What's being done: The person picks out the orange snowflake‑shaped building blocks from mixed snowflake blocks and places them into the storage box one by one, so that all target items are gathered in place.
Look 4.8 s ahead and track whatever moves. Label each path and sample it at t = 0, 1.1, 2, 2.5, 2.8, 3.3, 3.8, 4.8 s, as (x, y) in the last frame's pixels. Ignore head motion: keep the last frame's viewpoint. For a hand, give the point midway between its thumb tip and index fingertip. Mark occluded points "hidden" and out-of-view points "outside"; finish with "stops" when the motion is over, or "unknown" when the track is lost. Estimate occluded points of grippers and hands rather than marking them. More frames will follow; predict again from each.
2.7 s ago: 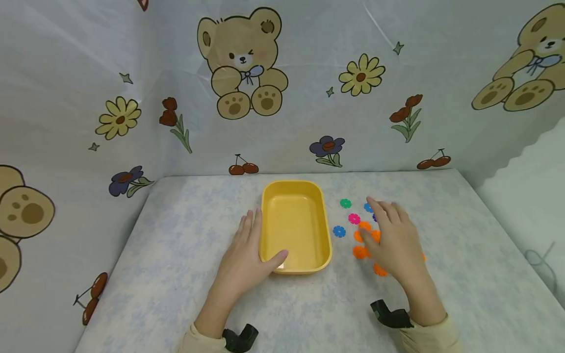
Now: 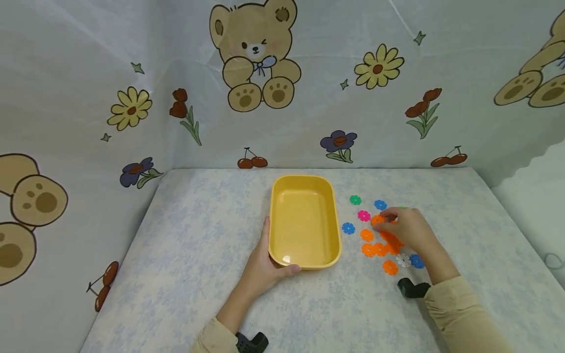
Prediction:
orange snowflake block: (378, 221) (298, 197) (290, 199) stops
right hand: (381, 223) (302, 200) (295, 203) (307, 188) (342, 187) (371, 233) (371, 238) (372, 239)

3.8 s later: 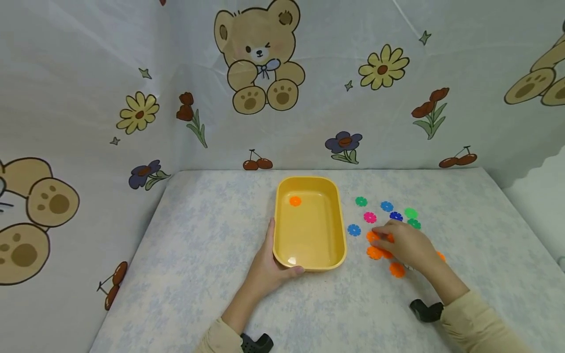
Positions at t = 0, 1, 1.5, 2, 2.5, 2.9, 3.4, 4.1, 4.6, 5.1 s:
orange snowflake block: (373, 236) (374, 238) (371, 224) (335, 197) (297, 206) (291, 213) stops
right hand: (377, 240) (377, 241) (377, 227) (340, 201) (302, 210) (293, 214) (293, 216) (310, 210) (368, 231) (374, 255)

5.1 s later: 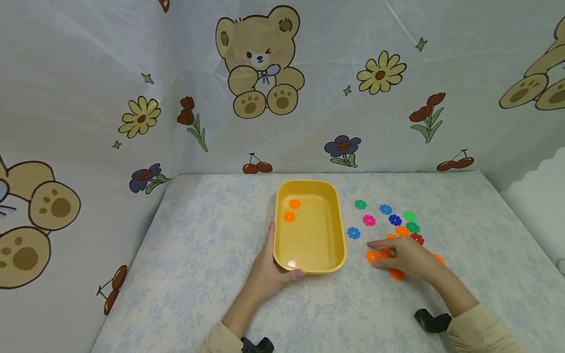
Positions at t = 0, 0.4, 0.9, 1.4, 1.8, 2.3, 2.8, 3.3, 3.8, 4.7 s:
orange snowflake block: (373, 256) (373, 257) (374, 257) (373, 257) (373, 258) (372, 249) (339, 215) (296, 222) (292, 227) (291, 229)
right hand: (373, 257) (376, 261) (377, 261) (376, 261) (375, 261) (375, 252) (342, 218) (299, 225) (293, 233) (299, 228)

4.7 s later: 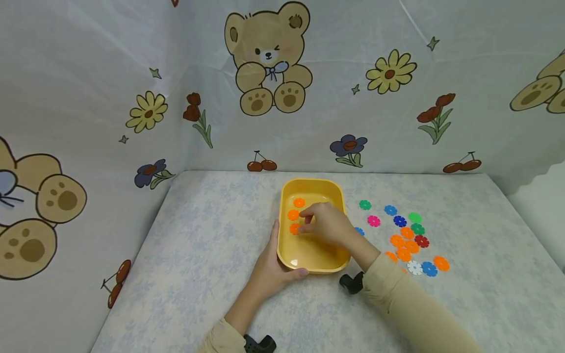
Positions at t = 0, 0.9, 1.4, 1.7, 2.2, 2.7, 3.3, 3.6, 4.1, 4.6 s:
orange snowflake block: (391, 257) (391, 257) (389, 257) (390, 258) (392, 259) (382, 241) (314, 226) (299, 237) stops
right hand: (303, 227) (385, 248) (390, 264) (390, 264) (390, 265) (384, 243) (316, 230) (300, 242) (300, 247) (300, 247)

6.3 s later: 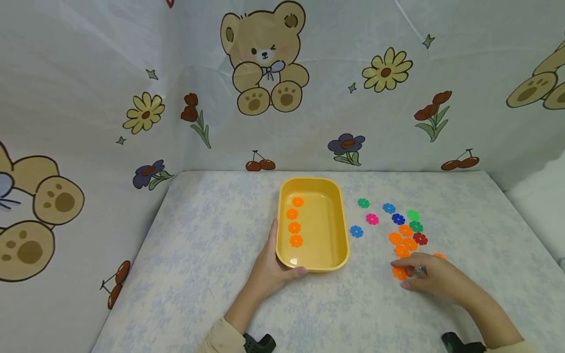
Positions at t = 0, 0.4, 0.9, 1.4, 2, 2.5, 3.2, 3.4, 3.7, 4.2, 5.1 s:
orange snowflake block: (400, 273) (402, 274) (401, 270) (371, 236) (301, 248) (294, 257) stops
right hand: (400, 279) (402, 279) (400, 275) (373, 239) (303, 251) (297, 261) (308, 242) (340, 226) (396, 225) (411, 233) (406, 232)

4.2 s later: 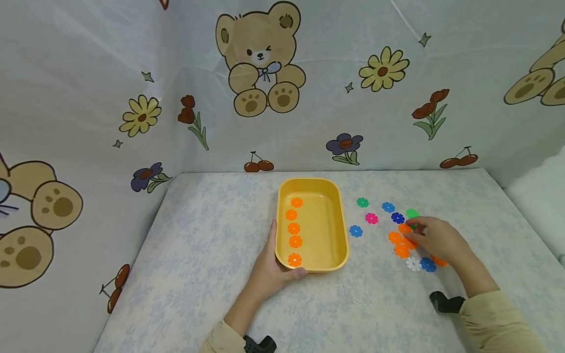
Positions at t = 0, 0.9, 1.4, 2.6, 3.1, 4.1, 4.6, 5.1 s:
orange snowflake block: (404, 228) (403, 229) (375, 207) (311, 203) stops
right hand: (410, 232) (406, 231) (379, 210) (314, 208) (318, 209) (378, 206) (398, 243) (396, 242)

